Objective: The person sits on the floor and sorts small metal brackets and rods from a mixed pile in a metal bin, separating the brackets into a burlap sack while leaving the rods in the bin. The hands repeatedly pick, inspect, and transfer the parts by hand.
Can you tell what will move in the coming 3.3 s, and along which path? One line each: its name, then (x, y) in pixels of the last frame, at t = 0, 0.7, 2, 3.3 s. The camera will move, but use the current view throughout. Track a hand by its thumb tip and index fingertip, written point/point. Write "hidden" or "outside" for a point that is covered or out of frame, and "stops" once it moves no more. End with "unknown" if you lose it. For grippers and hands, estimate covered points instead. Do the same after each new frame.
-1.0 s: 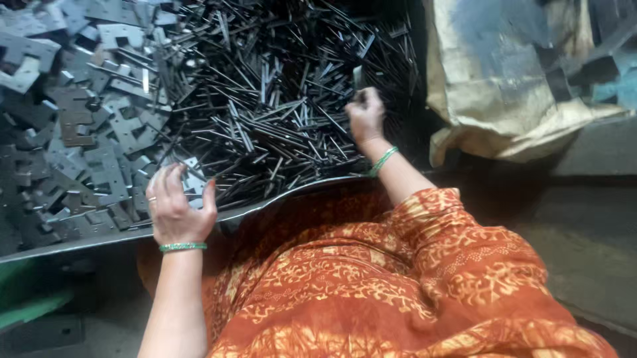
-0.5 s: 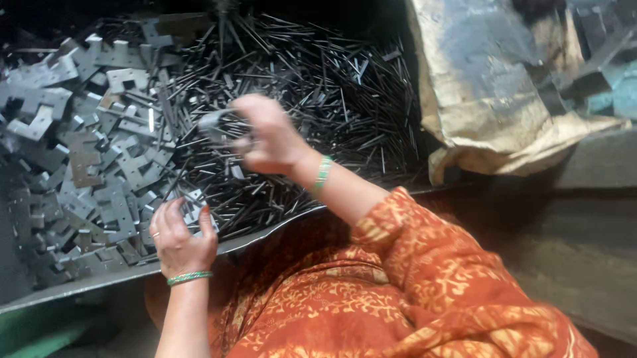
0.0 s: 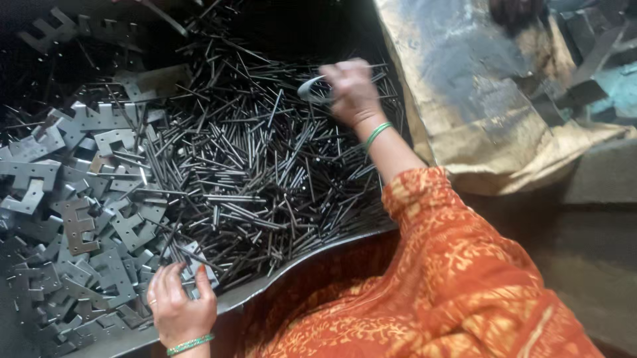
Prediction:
U-shaped metal strip tool: (317, 89) (289, 89) (316, 121) (162, 203)
left hand: (198, 266)/(181, 263) (209, 261)/(192, 260) (210, 256)/(194, 258) (236, 237)/(216, 241)
right hand: (340, 89)/(325, 73) (288, 85)/(298, 79) (317, 120)/(322, 107) (155, 261)/(124, 268)

